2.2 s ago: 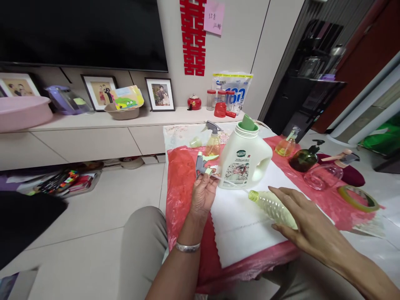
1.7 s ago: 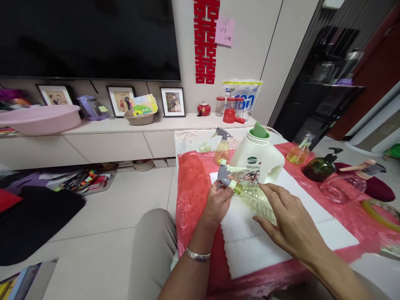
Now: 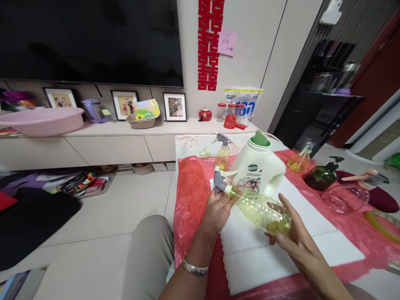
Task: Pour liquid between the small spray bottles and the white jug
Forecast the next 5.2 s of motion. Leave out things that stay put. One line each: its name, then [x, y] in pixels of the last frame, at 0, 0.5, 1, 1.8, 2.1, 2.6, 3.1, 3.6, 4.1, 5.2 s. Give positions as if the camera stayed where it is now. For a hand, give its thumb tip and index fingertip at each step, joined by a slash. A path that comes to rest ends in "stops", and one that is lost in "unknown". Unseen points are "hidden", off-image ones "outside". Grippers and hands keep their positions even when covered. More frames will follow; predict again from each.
yellow-green ribbed spray bottle: [264, 212] [267, 212] [260, 210] [260, 213] [257, 215] [211, 167] [222, 169] [220, 165] [223, 143] [223, 143]
grey spray head with pale green collar: [221, 182] [223, 183] [220, 182] [223, 183] [222, 181] [184, 145] [213, 146] [217, 144] [209, 141] [209, 141]
orange ribbed spray bottle: [223, 155] [223, 155] [223, 155] [223, 155] [223, 155] [223, 155] [223, 155] [223, 155] [224, 165] [229, 161]
left hand: [230, 192]/[227, 183] [234, 194]/[228, 183] [233, 193]/[228, 182] [235, 196]/[229, 184] [232, 195]/[228, 184] [205, 151]/[194, 147] [226, 154]/[217, 151] [224, 166]/[219, 159] [222, 173]/[223, 163] [225, 168]/[230, 163]
right hand: [279, 227]/[278, 198] [278, 229]/[282, 200] [272, 229]/[277, 202] [281, 223]/[269, 224] [273, 231]/[265, 209] [293, 219]/[281, 204] [292, 222]/[279, 207] [292, 223]/[278, 207] [293, 220]/[280, 207] [264, 153]/[263, 149]

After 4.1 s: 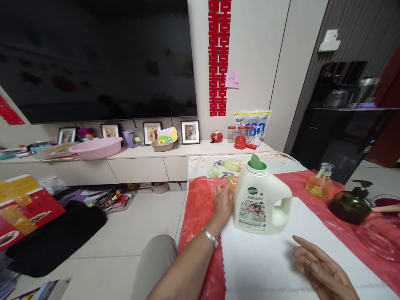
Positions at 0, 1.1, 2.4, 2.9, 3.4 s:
yellow-green ribbed spray bottle: [232, 166] [232, 166] [238, 162] [240, 165] [237, 169]
grey spray head with pale green collar: [219, 163] [219, 163] [225, 154] [230, 149] [237, 153]
orange ribbed spray bottle: [232, 187] [235, 182] [240, 180] [236, 182] [222, 173]
left hand: [230, 195]/[230, 184] [233, 189]/[238, 184] [243, 185]/[239, 180] [235, 175]/[236, 178] [228, 176]/[222, 167]
right hand: [312, 258]/[296, 239] [273, 175]/[274, 170] [238, 164]/[242, 158] [246, 169]/[243, 165] [239, 179]/[236, 167]

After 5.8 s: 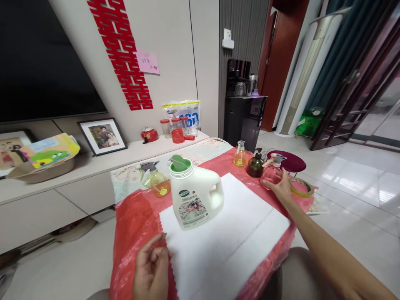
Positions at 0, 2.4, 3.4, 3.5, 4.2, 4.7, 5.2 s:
clear pink spray bottle: [272, 175] hidden [209, 151] [208, 151] [204, 149] [202, 148] [201, 148]
grey spray head with pink collar: [277, 159] [146, 209] [155, 207] stops
left hand: [169, 246]/[157, 237] [153, 216]/[146, 210] [160, 216]/[156, 208] stops

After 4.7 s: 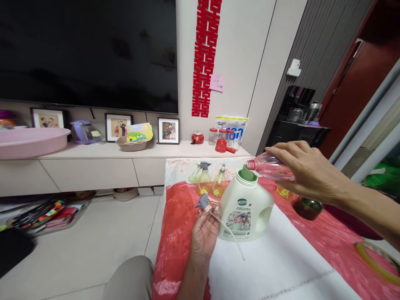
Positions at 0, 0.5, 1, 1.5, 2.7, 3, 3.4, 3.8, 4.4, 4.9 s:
clear pink spray bottle: [273, 166] [271, 166] [271, 165] [271, 164] [273, 161] [272, 161] [271, 160] [270, 159] stops
right hand: [276, 173]/[268, 150] [277, 171]/[266, 150] [278, 170]/[265, 149] [279, 168]/[265, 148] [282, 165]/[266, 146] [281, 164]/[265, 146] [279, 162]/[265, 146] [278, 164]/[265, 145] [282, 160]/[263, 145] [278, 155]/[262, 144]

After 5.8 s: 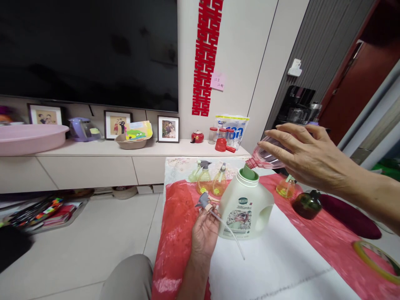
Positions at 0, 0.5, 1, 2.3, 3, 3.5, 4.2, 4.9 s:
clear pink spray bottle: [270, 153] [271, 152] [271, 151] [262, 257] [252, 259] [242, 252] [243, 248] [245, 250]
grey spray head with pink collar: [205, 202] [204, 201] [202, 203] [211, 210] [210, 211] [208, 207] stops
left hand: [207, 211]/[207, 205] [206, 211]/[206, 205] [206, 211]/[205, 204] [220, 227]/[217, 210] [217, 227]/[221, 214] [215, 220]/[215, 212] [215, 217]/[215, 209] [212, 215]/[213, 209]
right hand: [283, 153]/[262, 144] [283, 154]/[261, 147] [281, 153]/[261, 145] [258, 275]/[263, 229] [249, 252]/[246, 224] [255, 241]/[248, 225] [265, 244]/[257, 226] [258, 264]/[261, 228]

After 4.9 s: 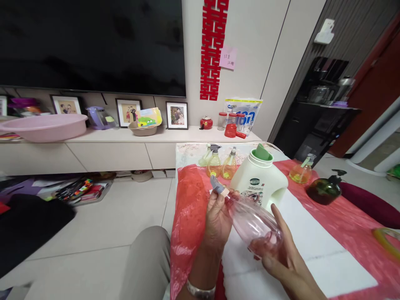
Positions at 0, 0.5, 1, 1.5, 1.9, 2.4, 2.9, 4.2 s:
clear pink spray bottle: [255, 226] [258, 226] [254, 224] [257, 226] [258, 225] [256, 226] [257, 225] [255, 251]
grey spray head with pink collar: [218, 187] [218, 187] [215, 187] [219, 185] [219, 186] [218, 186] [219, 188] [237, 197]
left hand: [223, 193]/[223, 189] [225, 195]/[223, 188] [222, 195]/[221, 188] [225, 196]/[226, 189] [225, 195]/[226, 188] [225, 195]/[223, 188] [228, 199]/[226, 189] [241, 211]/[242, 201]
right hand: [269, 238]/[271, 208] [279, 228]/[272, 210] [265, 244]/[275, 214] [264, 251]/[276, 217] [269, 237]/[275, 210] [271, 234]/[273, 212] [271, 236]/[270, 216] [260, 268]/[261, 223]

